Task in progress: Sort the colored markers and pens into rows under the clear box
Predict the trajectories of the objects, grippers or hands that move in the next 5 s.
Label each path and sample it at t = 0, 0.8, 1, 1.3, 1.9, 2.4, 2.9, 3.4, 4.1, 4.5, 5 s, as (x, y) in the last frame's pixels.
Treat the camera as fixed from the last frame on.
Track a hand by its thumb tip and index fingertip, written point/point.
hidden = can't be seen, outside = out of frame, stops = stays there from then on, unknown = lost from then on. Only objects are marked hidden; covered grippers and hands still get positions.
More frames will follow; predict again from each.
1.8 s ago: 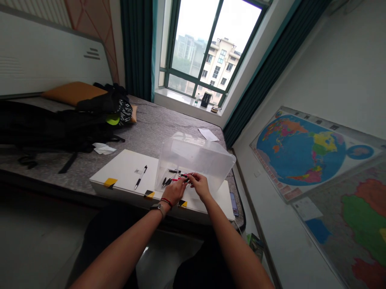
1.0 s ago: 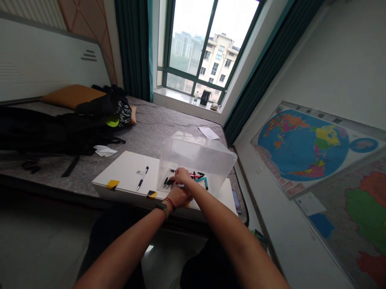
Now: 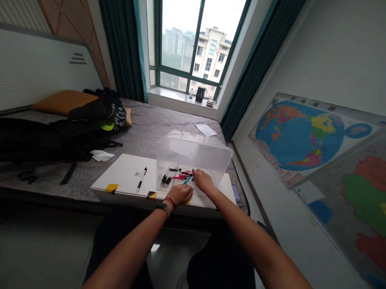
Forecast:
black pen with clear barrel: hidden hidden hidden hidden hidden hidden (189, 174) (190, 174) (185, 180) stops
left hand: (193, 190)/(189, 193) (192, 189)/(188, 192) (192, 188)/(188, 192) (193, 176)/(193, 170) (194, 173)/(192, 173) (190, 175)/(188, 173) (191, 174)/(188, 173) (193, 175)/(190, 174) (185, 182)/(185, 181) stops
right hand: (196, 178)/(193, 176) (202, 185)/(198, 179) (202, 187)/(198, 184) (203, 189)/(200, 189) (202, 189)/(200, 189) (202, 189)/(200, 189) (203, 189)/(200, 189) (202, 189)/(200, 189) (201, 178)/(198, 176) (196, 173)/(195, 172) (197, 171)/(197, 171)

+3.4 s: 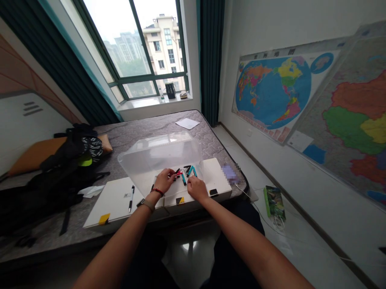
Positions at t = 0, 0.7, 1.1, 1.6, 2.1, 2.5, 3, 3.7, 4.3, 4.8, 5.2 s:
black pen with clear barrel: (173, 175) (170, 182) (168, 183) (167, 183) (167, 184) (170, 185) (173, 184) stops
left hand: (176, 174)/(174, 174) (171, 184)/(171, 183) (170, 185)/(171, 181) (168, 185)/(170, 180) (169, 186)/(170, 182) (172, 185)/(173, 181) stops
right hand: (190, 183)/(188, 184) (186, 173)/(183, 173) (181, 170)/(181, 170) (181, 168)/(181, 168) (179, 183)/(182, 181) (179, 183)/(179, 182) (178, 184)/(179, 183) (178, 184)/(178, 183) (180, 183)/(180, 187) stops

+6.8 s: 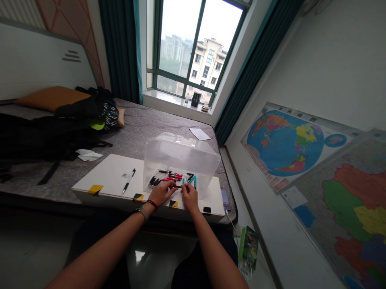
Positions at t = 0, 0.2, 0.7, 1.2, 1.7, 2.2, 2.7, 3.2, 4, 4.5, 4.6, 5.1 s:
right hand: (183, 186)/(182, 188) (182, 187)/(181, 188) (187, 178)/(187, 179) (188, 181)/(188, 178) (178, 173)/(178, 174) (175, 180)/(176, 180) (185, 173)/(183, 172) (182, 172)/(177, 178) (183, 169)/(181, 170) (180, 174)/(178, 174) stops

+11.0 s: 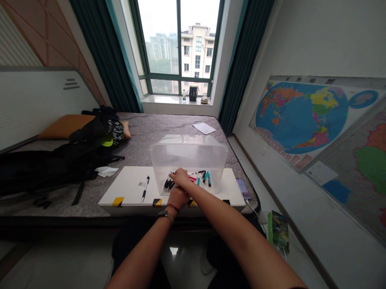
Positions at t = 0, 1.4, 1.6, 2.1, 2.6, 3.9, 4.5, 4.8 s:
black pen with clear barrel: hidden hidden hidden hidden (201, 170) (199, 167) (191, 181) (190, 181)
left hand: (189, 191)/(189, 187) (193, 187)/(189, 193) (197, 178)/(195, 180) (202, 174)/(202, 172) (202, 173)/(202, 172) (201, 166)/(200, 167) (196, 181)/(195, 180) (193, 184)/(194, 180)

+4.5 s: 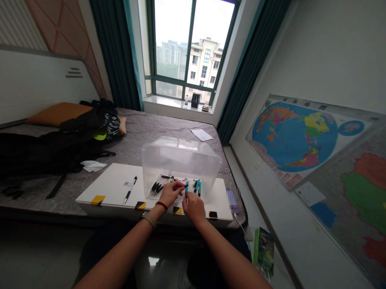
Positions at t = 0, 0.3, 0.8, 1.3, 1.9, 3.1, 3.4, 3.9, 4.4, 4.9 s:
black pen with clear barrel: (180, 187) (179, 187) (179, 186) (172, 188) (174, 190) (177, 190) (177, 190) (175, 190) stops
left hand: (185, 187)/(184, 187) (181, 191)/(183, 186) stops
right hand: (186, 198)/(186, 199) (186, 198)/(186, 199) (186, 185)/(185, 186) (191, 179)/(188, 178) (186, 185)/(186, 182) (182, 182)/(181, 179) (182, 182)/(181, 182) (193, 173)/(191, 170) (186, 179)/(185, 178) (189, 180)/(187, 180)

